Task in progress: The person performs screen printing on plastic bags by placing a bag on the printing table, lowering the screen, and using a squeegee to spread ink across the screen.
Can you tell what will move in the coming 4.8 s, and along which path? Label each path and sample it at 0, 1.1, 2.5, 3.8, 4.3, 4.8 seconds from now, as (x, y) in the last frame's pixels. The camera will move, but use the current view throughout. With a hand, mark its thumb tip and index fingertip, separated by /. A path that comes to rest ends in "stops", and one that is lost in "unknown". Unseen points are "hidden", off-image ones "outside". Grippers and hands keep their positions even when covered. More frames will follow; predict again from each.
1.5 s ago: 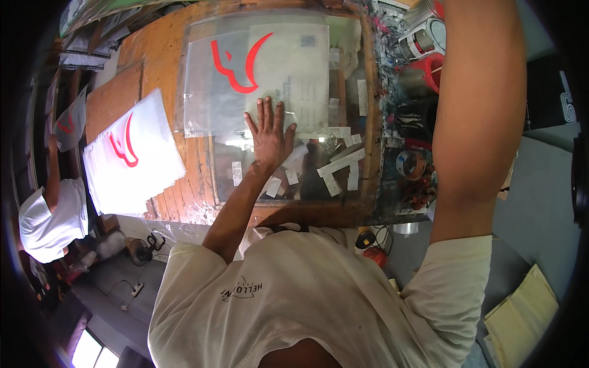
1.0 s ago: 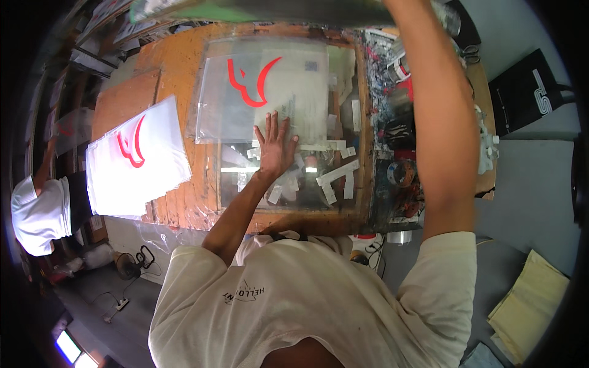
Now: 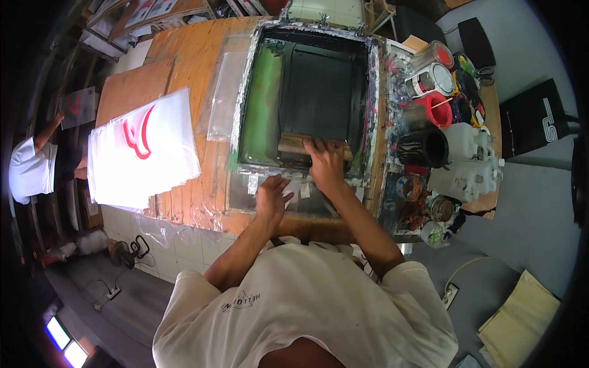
hinged screen printing frame: (306, 103) (287, 93) (323, 4) (334, 32) hidden hidden
wooden squeegee: (314, 147) (321, 131) hidden hidden hidden hidden
clear plastic bag with red logo: (144, 147) (144, 147) (160, 163) (280, 97) stops
left hand: (273, 176)/(276, 174) (267, 158)/(277, 156) (223, 179)/(210, 168) (310, 145)/(314, 124) (307, 148)/(298, 122) (306, 147)/(299, 122)
right hand: (316, 158)/(308, 140) (321, 140)/(338, 132) outside outside unknown

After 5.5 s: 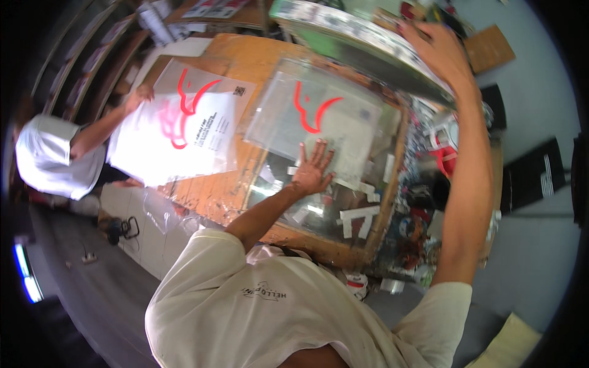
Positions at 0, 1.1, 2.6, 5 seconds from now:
hinged screen printing frame: (364, 44) (337, 134) (333, 136) hidden
wooden squeegee: (405, 24) (356, 109) (342, 137) hidden
clear plastic bag with red logo: (315, 120) hidden hidden (244, 71)
clear plastic bag with red logo: (170, 143) (170, 143) (170, 143) (309, 125)
left hand: (332, 174)/(330, 149) (297, 196)/(298, 200) (292, 198)/(296, 198) (343, 157)/(346, 135)
right hand: (398, 26)/(411, 34) (357, 119)/(349, 101) (349, 147)/(343, 131) unknown

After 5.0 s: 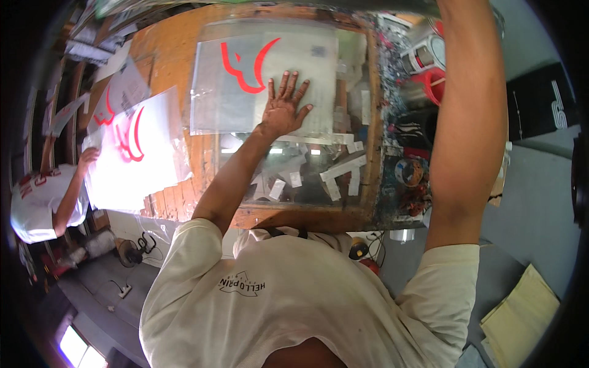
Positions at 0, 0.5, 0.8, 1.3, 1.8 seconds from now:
hinged screen printing frame: hidden hidden hidden outside (291, 85)
left hand: (309, 107)/(306, 81) (298, 130)/(286, 104) unknown

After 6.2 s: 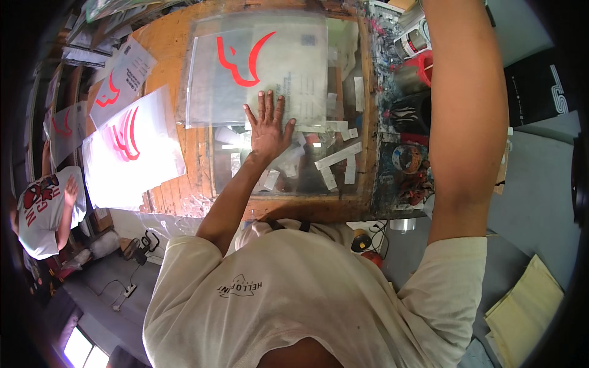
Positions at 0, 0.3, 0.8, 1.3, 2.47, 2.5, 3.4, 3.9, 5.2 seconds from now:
hinged screen printing frame: hidden (245, 2) (281, 75) (280, 74) (290, 75) (288, 75) (229, 29) hidden hidden
wooden squeegee: hidden hidden (308, 38) (302, 59) (305, 24) (305, 25) hidden hidden hidden
clear plastic bag with red logo: (258, 74) (233, 80) hidden hidden hidden hidden (250, 81) (251, 71) (67, 104)
clear plastic bag with red logo: (133, 149) (133, 149) (133, 149) (133, 149) (133, 149) (133, 149) (133, 149) (133, 149) (257, 71)
left hand: (292, 120)/(280, 96) (283, 121)/(267, 96) (253, 155)/(262, 157) (258, 162)/(266, 160) (259, 163)/(265, 160) (259, 164)/(264, 161) (194, 70)/(209, 70) (179, 86)/(181, 92) (300, 95)/(292, 67)

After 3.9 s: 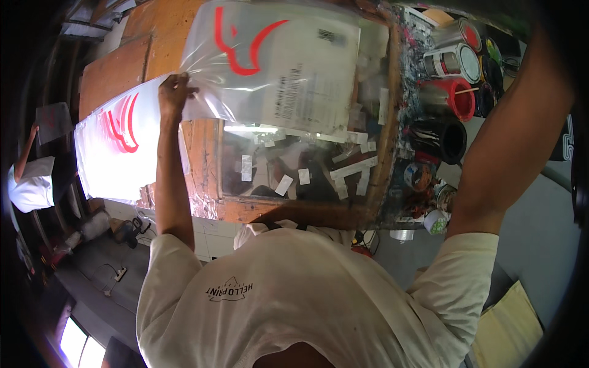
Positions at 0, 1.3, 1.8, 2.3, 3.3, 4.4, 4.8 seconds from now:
hinged screen printing frame: hidden hidden hidden hidden (301, 73) (298, 72) (289, 74)
wooden squeegee: hidden hidden hidden hidden (313, 140) (315, 138) (335, 75)
clear plastic bag with red logo: (271, 66) (57, 92) stops
clear plastic bag with red logo: (127, 140) (278, 66) (279, 68) (279, 70) hidden hidden (296, 150)
left hand: (185, 72)/(187, 79) (320, 97)/(316, 66) (306, 123)/(299, 97) (306, 127)/(302, 102) (270, 153)/(276, 149) (265, 169)/(270, 166) (225, 138)/(245, 137)

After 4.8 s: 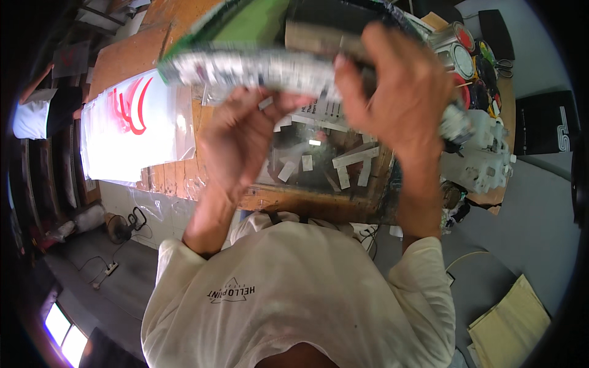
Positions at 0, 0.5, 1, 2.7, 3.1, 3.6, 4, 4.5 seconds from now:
hinged screen printing frame: (308, 41) hidden hidden hidden (333, 41) (313, 69) stops
wooden squeegee: (345, 44) hidden hidden hidden (343, 60) (351, 17) (329, 74) (320, 139)
clear plastic bag with red logo: (308, 110) (293, 66) (84, 34) stops
clear plastic bag with red logo: (138, 124) (138, 124) (149, 124) (287, 63) hidden hidden hidden hidden
left hand: (246, 94)/(264, 95) (222, 60)/(216, 65) (145, 107)/(131, 108) (312, 117)/(306, 90) (295, 143)/(290, 109) (274, 151)/(281, 154) (280, 152)/(284, 152) (281, 147)/(287, 144)

